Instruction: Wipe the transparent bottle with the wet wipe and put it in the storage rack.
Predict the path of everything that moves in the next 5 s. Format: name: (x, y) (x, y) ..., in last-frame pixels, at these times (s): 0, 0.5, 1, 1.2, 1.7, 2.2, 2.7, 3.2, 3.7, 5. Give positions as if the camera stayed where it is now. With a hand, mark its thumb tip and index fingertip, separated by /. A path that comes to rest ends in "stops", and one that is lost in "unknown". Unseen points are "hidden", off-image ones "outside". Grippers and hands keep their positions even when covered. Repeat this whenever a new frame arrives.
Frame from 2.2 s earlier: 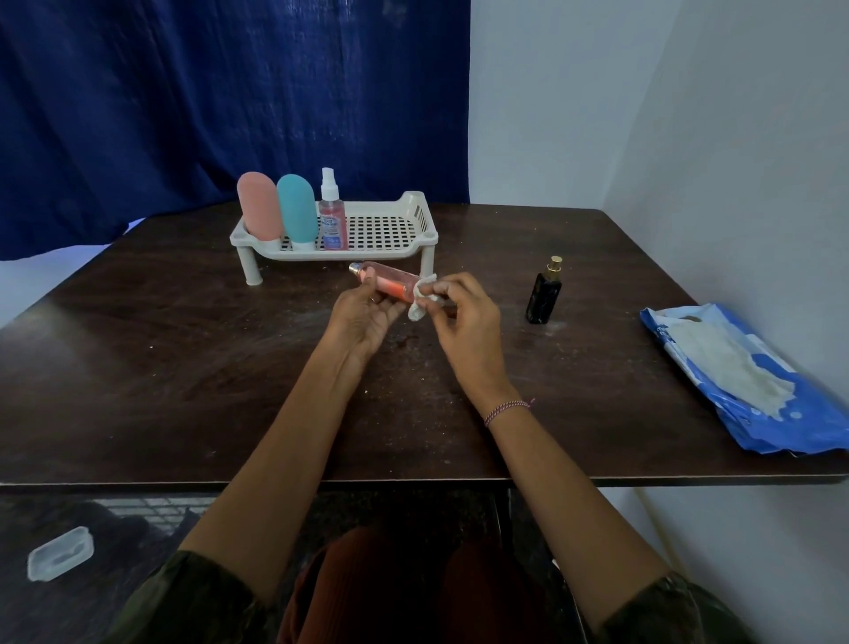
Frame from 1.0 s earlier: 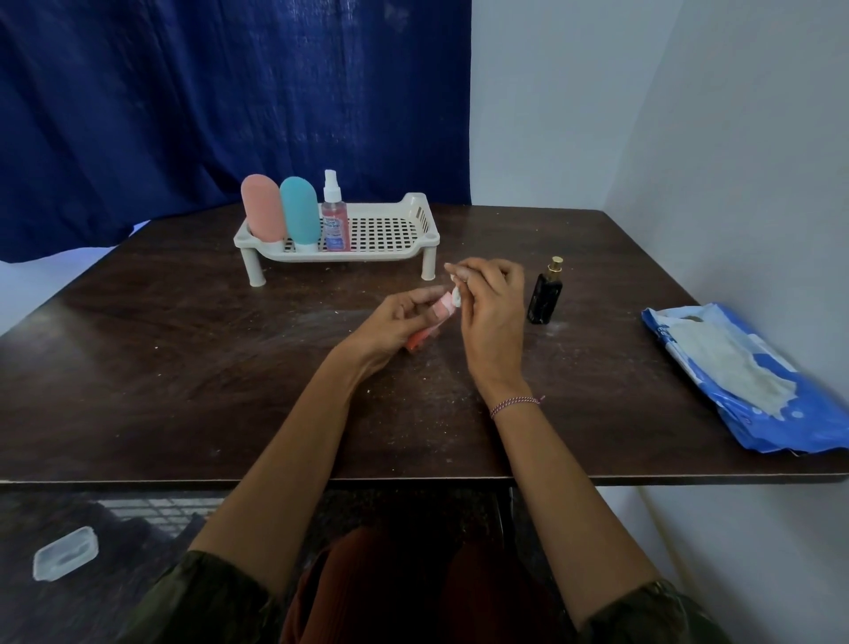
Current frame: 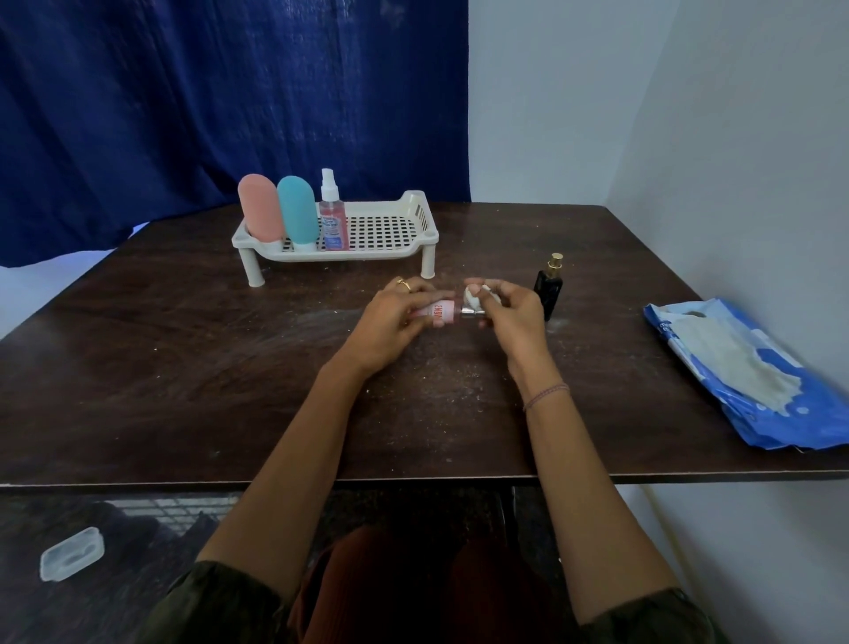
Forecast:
transparent pink spray bottle with silver top: (440, 312) (444, 298) (432, 301) (433, 301) (424, 282) (422, 293) (405, 278) (393, 275) (387, 277) (391, 270)
crumpled white wet wipe: (474, 297) (491, 282) (460, 278) (460, 285) (429, 293) (420, 299) (410, 307) (405, 314) (416, 295) (426, 334)
left hand: (436, 319)/(452, 288) (434, 306)/(448, 279) (435, 301)/(438, 276) (436, 303)/(440, 273) (414, 279)/(432, 270) (415, 287)/(439, 282) (389, 271)/(417, 264) (377, 266)/(405, 263) (376, 267)/(391, 261) (406, 271)/(377, 250)
right hand: (474, 287)/(466, 283) (482, 280)/(475, 259) (458, 284)/(451, 272) (456, 284)/(450, 280) (429, 304)/(435, 280) (424, 299)/(427, 282) (412, 313)/(414, 294) (411, 318)/(408, 302) (406, 311)/(419, 284) (402, 316)/(427, 284)

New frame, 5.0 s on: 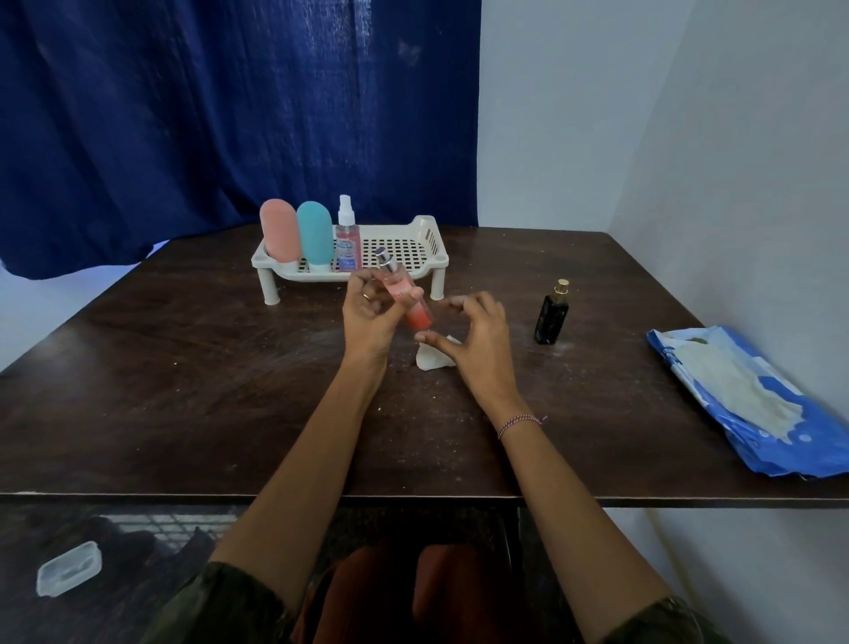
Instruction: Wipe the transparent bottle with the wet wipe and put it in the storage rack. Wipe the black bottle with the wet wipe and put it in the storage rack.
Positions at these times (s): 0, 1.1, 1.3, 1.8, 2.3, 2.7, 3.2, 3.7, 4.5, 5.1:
transparent pink spray bottle with silver top: (405, 292) (379, 231) (375, 232) (379, 239) stops
black bottle with gold top: (552, 315) (552, 315) (552, 315) (552, 315) (552, 315) (552, 315) (552, 315) (552, 315) (509, 290) (444, 305)
left hand: (418, 294)/(391, 273) (372, 254)/(368, 246) (372, 256)/(370, 245) (372, 260)/(369, 251) (368, 262)/(361, 246) (382, 272)/(377, 252) (477, 274)/(476, 253) (536, 315)/(531, 287) (493, 295)/(494, 264) (437, 313)/(432, 278)
right hand: (413, 336)/(438, 306) (386, 247)/(390, 234) (384, 249)/(390, 234) (386, 252)/(385, 248) (393, 257)/(397, 247) (421, 260)/(425, 239) (563, 252)/(555, 230) (585, 310)/(590, 288) (516, 294)/(521, 273) (461, 310)/(458, 286)

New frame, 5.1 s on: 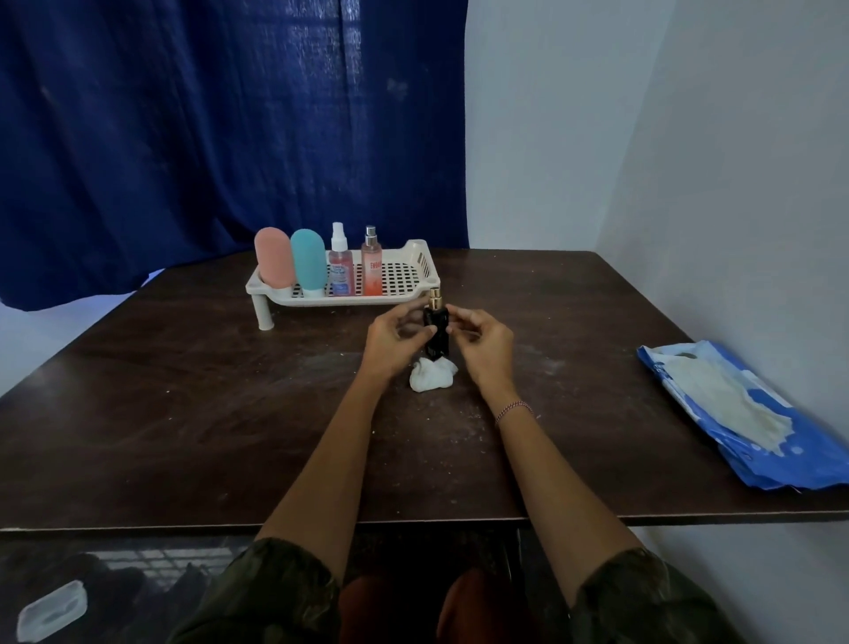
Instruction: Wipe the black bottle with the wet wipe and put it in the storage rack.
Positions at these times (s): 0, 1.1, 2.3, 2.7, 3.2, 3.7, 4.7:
crumpled white wet wipe: (432, 374) (429, 377) (449, 320) (443, 323) (447, 323) (446, 335) (443, 345)
right hand: (453, 332)/(449, 308) (423, 382)/(431, 362) (447, 322)/(450, 306) (446, 321)/(447, 310) (444, 324)/(447, 312) (443, 334)/(448, 323) (442, 347)/(443, 332)

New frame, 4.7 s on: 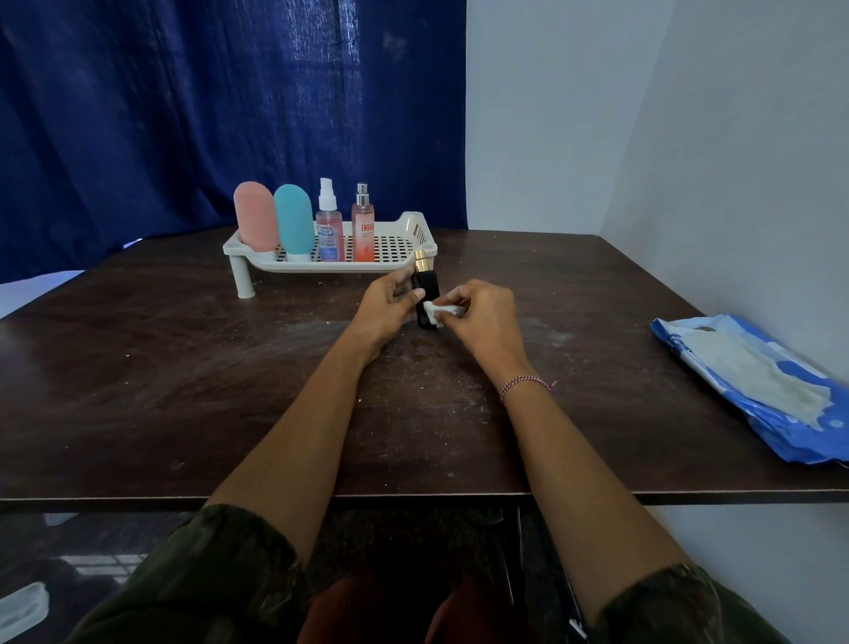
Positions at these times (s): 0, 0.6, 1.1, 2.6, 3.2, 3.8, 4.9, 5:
crumpled white wet wipe: (440, 311) (436, 315) (444, 299) (429, 285) (435, 285) (410, 302) stops
black bottle with gold top: (426, 292) (424, 292) (431, 295) (423, 296) (420, 292) (409, 284) (393, 283) (393, 282)
left hand: (418, 296)/(414, 268) (415, 296)/(412, 265) (421, 299)/(423, 267) (420, 285)/(442, 266) (415, 279)/(439, 263) (398, 270)/(419, 261) (389, 261)/(408, 263) (387, 259)/(408, 263)
right hand: (438, 314)/(440, 298) (435, 318)/(435, 301) (447, 299)/(449, 283) (439, 288)/(438, 275) (438, 285)/(438, 273) (416, 303)/(411, 286) (411, 306)/(410, 286) (408, 308)/(408, 286)

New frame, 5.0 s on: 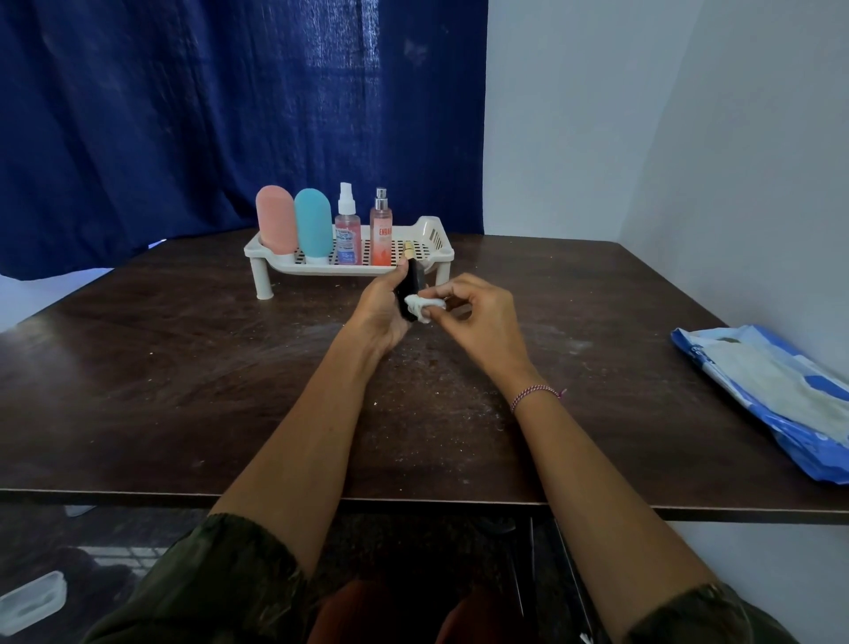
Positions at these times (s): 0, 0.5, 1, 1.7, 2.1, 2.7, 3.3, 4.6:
crumpled white wet wipe: (423, 307) (422, 301) (419, 296) (433, 287) (437, 283) (437, 279) (440, 284) (455, 281)
black bottle with gold top: (410, 285) (410, 283) (414, 285) (424, 293) (425, 291) (427, 294) (424, 288) (433, 298)
left hand: (405, 263)/(425, 267) (401, 261)/(426, 260) (407, 261)/(430, 260) (419, 265)/(441, 263) (419, 262)/(443, 260) (431, 266)/(446, 261) (421, 262)/(424, 265) (431, 271)/(443, 268)
right hand: (425, 312)/(425, 290) (425, 309)/(424, 288) (426, 301)/(423, 287) (435, 296)/(441, 270) (442, 294)/(436, 278) (450, 289)/(442, 267) (445, 292)/(444, 271) (457, 287)/(462, 274)

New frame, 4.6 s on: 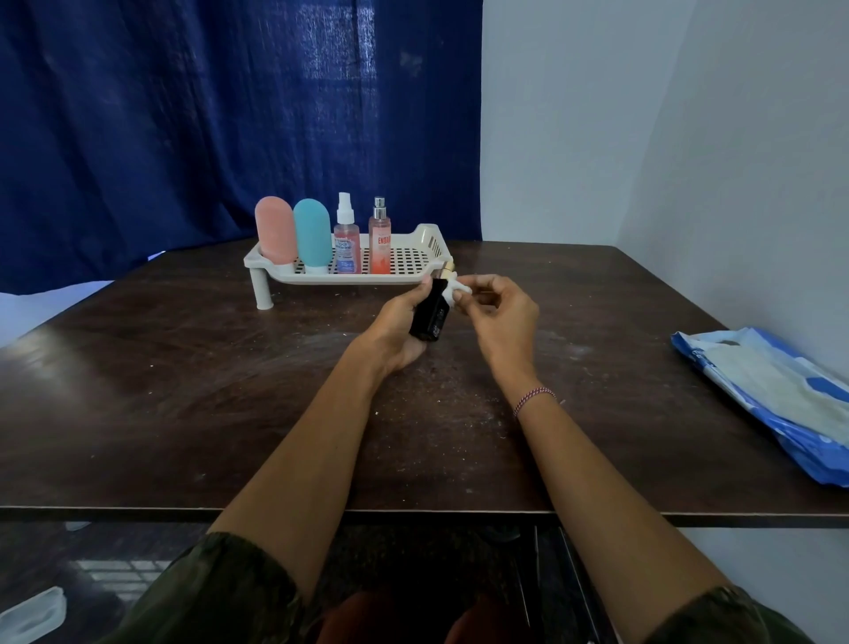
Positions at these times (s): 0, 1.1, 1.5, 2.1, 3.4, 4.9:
crumpled white wet wipe: (455, 288) (402, 307) (427, 298) (431, 294) (410, 315) hidden
black bottle with gold top: (432, 305) (398, 286) (409, 285) (407, 286) (410, 283) (444, 318)
left hand: (431, 279)/(443, 276) (390, 270)/(422, 269) (397, 269)/(426, 265) (394, 273)/(422, 271) (392, 262)/(422, 273) (445, 280)/(440, 291)
right hand: (456, 294)/(461, 281) (406, 323)/(405, 297) (425, 307)/(424, 289) (425, 304)/(422, 290) (410, 333)/(412, 312) (461, 292)/(455, 308)

